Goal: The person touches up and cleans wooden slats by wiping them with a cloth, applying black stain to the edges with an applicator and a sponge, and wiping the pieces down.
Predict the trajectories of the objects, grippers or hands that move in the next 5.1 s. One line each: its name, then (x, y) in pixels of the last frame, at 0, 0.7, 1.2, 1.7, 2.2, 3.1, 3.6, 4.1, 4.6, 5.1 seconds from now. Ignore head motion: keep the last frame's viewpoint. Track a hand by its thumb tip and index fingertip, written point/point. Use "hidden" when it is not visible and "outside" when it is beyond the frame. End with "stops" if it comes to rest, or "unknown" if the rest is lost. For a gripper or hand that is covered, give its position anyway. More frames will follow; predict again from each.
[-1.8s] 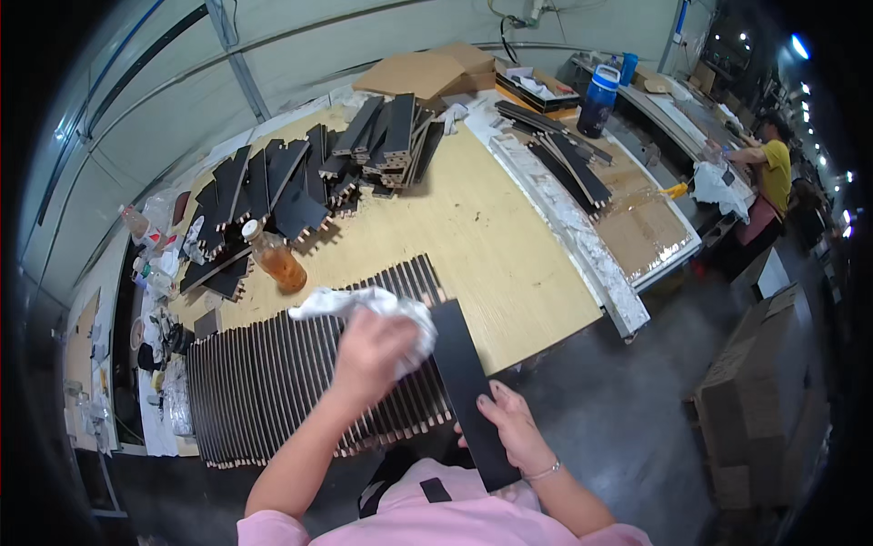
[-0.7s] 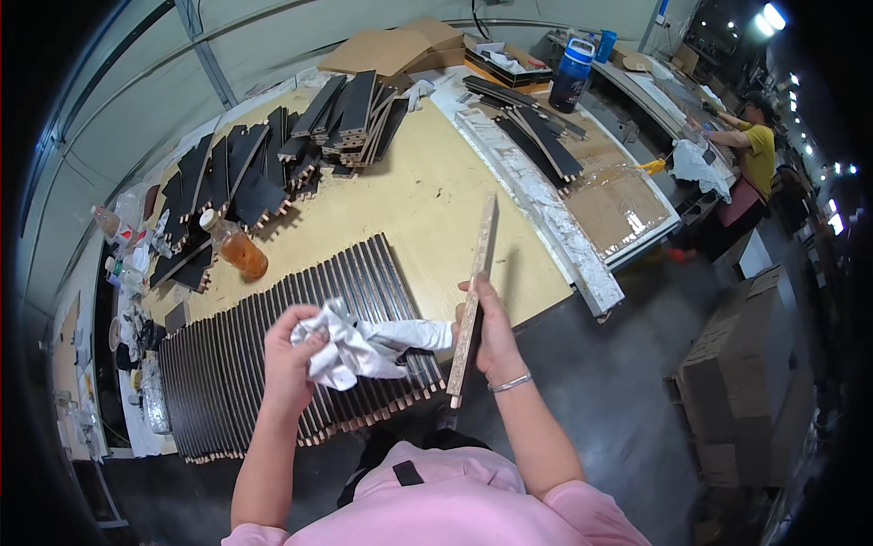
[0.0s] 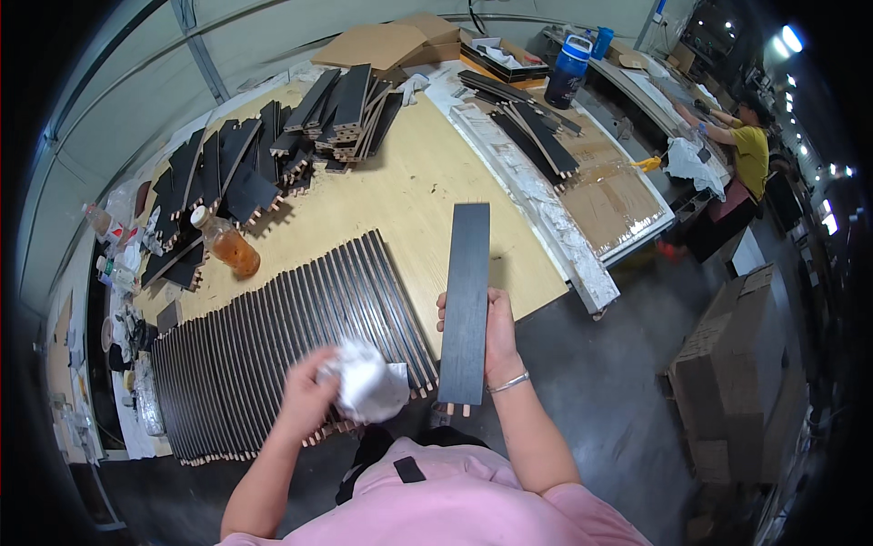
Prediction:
white cloth: (366, 381) (314, 331) (312, 325) (325, 312) (426, 381) (291, 212) (385, 370) (297, 286) (308, 256) (391, 360)
black wooden slat with dowels: (465, 306) (465, 319) (493, 279) stops
black wooden slat with dowels: hidden hidden (409, 309) (444, 292) (468, 295) (389, 341) (430, 293) (368, 338) (391, 334) (447, 305)
left hand: (343, 385)/(353, 353) (301, 332)/(298, 304) (313, 351)/(307, 317) (309, 318)/(307, 279) (404, 403)/(437, 373) (279, 232)/(279, 207) (373, 407)/(391, 372) (291, 265)/(304, 254) (293, 251)/(293, 230) (377, 387)/(392, 356)
right hand: (485, 288)/(447, 300) (474, 322)/(452, 324) (431, 307)/(443, 287) (449, 307)/(438, 314) (478, 301)/(450, 304) (419, 350)/(385, 353) (444, 300)/(416, 302) (399, 360)/(380, 341) (398, 342)/(385, 339) (458, 307)/(421, 316)

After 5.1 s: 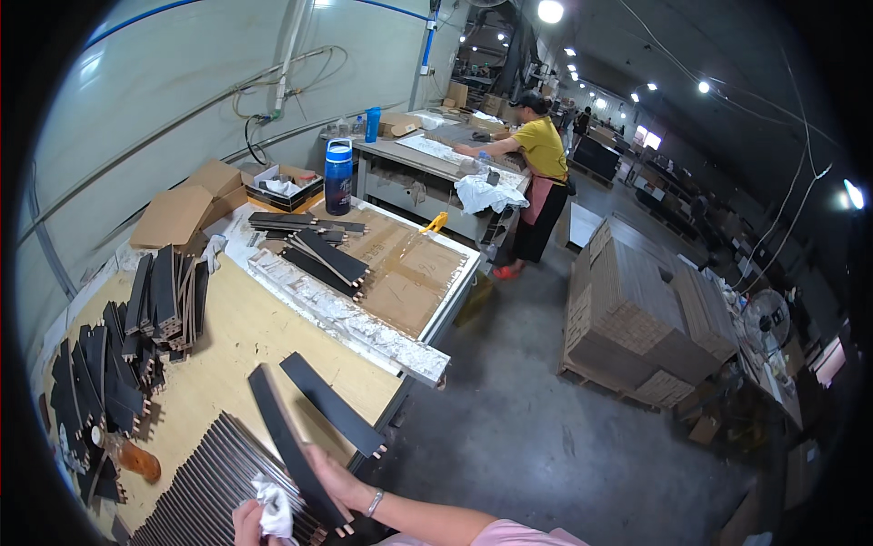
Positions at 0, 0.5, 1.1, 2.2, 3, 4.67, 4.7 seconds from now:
white cloth: (274, 508) (170, 434) (234, 512) (217, 494) (190, 508) stops
black wooden slat with dowels: (296, 448) (265, 493) (287, 440) (288, 500) (175, 518) outside outside
left hand: (271, 530)/(265, 506) (185, 467)/(173, 443) (226, 527)/(213, 502) (195, 486)/(175, 466) unknown
right hand: (304, 445)/(285, 464) (271, 484)/(265, 513) (305, 427)/(279, 455) (308, 493)/(303, 521) outside/(188, 530) unknown

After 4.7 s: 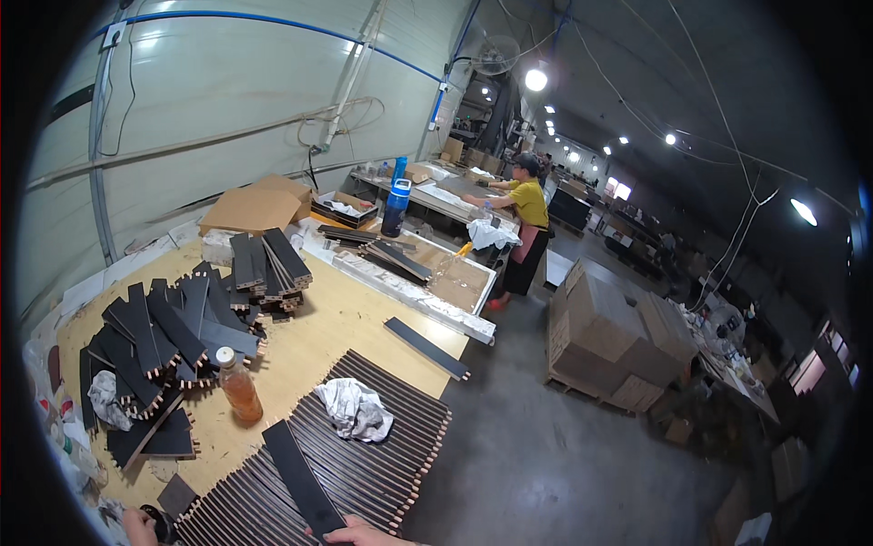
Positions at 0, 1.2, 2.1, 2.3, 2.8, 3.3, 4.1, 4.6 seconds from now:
black wooden slat with dowels: (303, 479) (306, 504) (304, 495) (288, 479) (293, 465) (279, 462) stops
black-stained applicator blade: hidden hidden (172, 538) (211, 539) outside outside outside outside
left hand: (153, 522)/(150, 521) (133, 525)/(130, 521) outside outside outside outside outside outside
right hand: outside (319, 545)/(310, 545) (318, 531)/(300, 508) (298, 491)/(277, 488) (313, 464)/(277, 474) (299, 459)/(264, 474) (299, 461)/(263, 476) (305, 464)/(266, 479)

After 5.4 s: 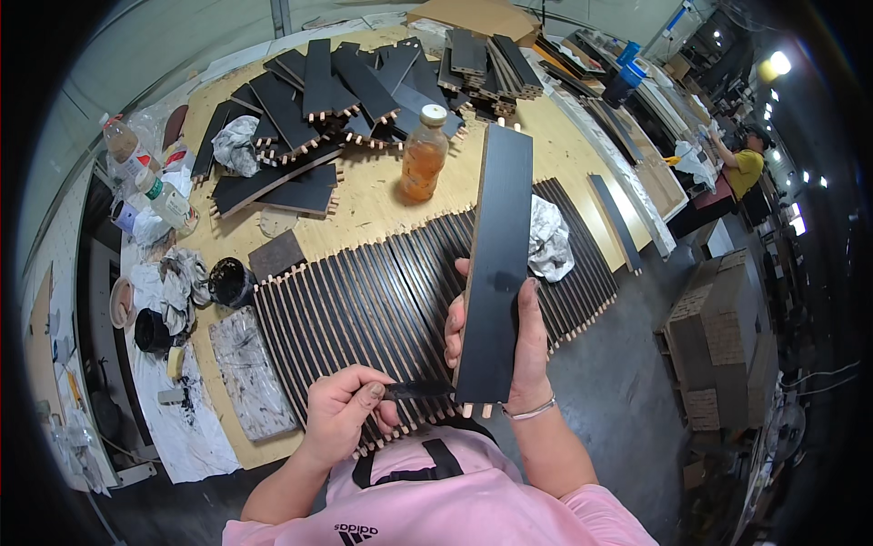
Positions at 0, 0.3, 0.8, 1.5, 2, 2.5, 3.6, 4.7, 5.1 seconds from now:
black wooden slat with dowels: (496, 265) (506, 273) (516, 282) (510, 274) (510, 292) (480, 281) (441, 267) (439, 289) (443, 300)
black-stained applicator blade: (413, 390) (417, 394) (455, 417) (432, 419) (211, 281) hidden hidden (222, 294) (224, 293)
left hand: (375, 387)/(391, 385) (378, 387)/(392, 387) (425, 429)/(437, 407) (404, 428)/(412, 408) (198, 284)/(197, 282) (215, 290)/(219, 287) (233, 293)/(232, 293) (207, 300)/(210, 298) (221, 297)/(224, 297)
right hand: (535, 277)/(458, 267) (544, 286)/(470, 274) (549, 292)/(489, 274) (534, 287)/(481, 268) (509, 334)/(484, 302) (479, 323)/(456, 299) (441, 310)/(422, 290) (443, 336)/(421, 309) (444, 347)/(421, 321)

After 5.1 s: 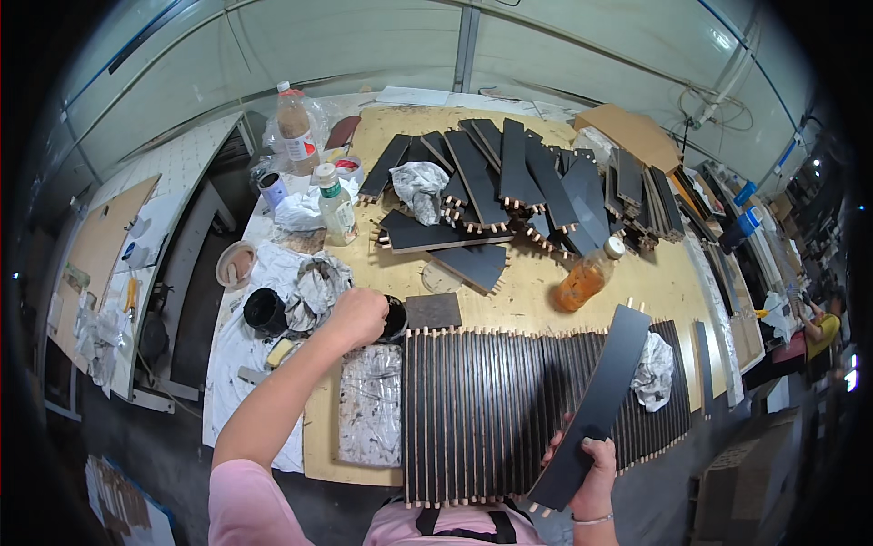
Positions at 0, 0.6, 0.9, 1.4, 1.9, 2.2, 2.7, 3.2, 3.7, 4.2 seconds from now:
black wooden slat with dowels: (595, 409) (599, 413) (596, 413) (594, 414) (596, 410) (597, 407) (587, 394) stops
black-stained applicator blade: (375, 321) (380, 322) (379, 319) (370, 323) (372, 322) (373, 322) (374, 322) (373, 320) (381, 319) (391, 330)
left hand: (372, 324)/(374, 325) (377, 322)/(375, 319) (368, 316)/(368, 316) (356, 318)/(356, 319) (370, 321)/(372, 322) (376, 325)/(374, 324) (370, 316)/(369, 315) (357, 318)/(360, 316) (373, 308)/(372, 307) (369, 329)/(373, 330)
right hand: (586, 446)/(567, 420) (593, 446)/(574, 422) (590, 447)/(572, 423) (587, 448)/(569, 424) (589, 444)/(571, 420) (592, 439)/(573, 416) (585, 426)/(565, 404) (584, 422)/(563, 401) (584, 425)/(563, 402) (591, 400)/(569, 382)

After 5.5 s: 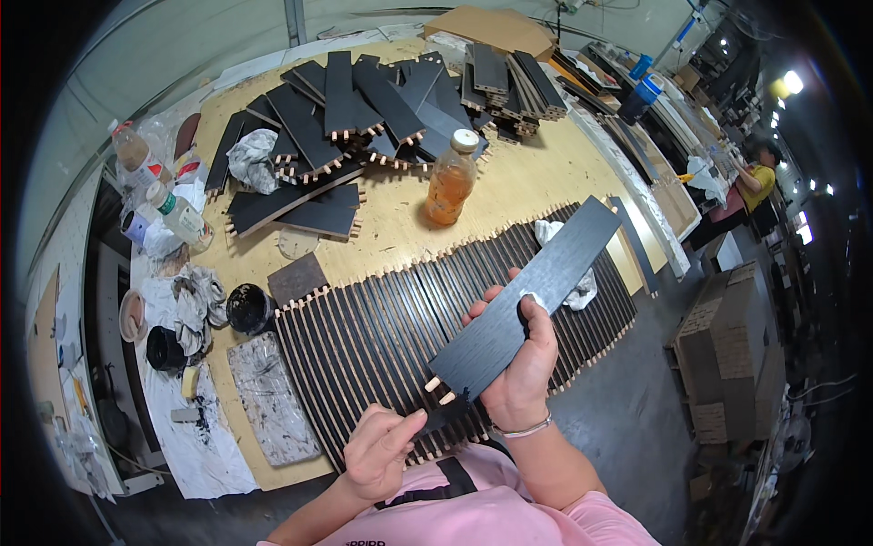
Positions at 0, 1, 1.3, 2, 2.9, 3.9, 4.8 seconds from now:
black-stained applicator blade: (439, 416) (434, 423) (427, 422) (419, 417) (421, 444) (221, 317) (215, 347)
stained gray-white rag: (199, 303) (199, 303) (199, 303) (199, 303) (199, 303) (199, 303) (403, 418)
left hand: (412, 441)/(421, 415) (404, 440)/(411, 415) (397, 439)/(406, 415) (390, 436)/(402, 414) (389, 441)/(409, 428) (221, 326)/(212, 307) (362, 441)/(370, 403)
right hand: (525, 302)/(509, 277) (518, 303)/(502, 274) (511, 300)/(495, 273) (512, 305)/(491, 270) (507, 318)/(490, 281) (526, 322)/(509, 293) (511, 308)/(493, 299)

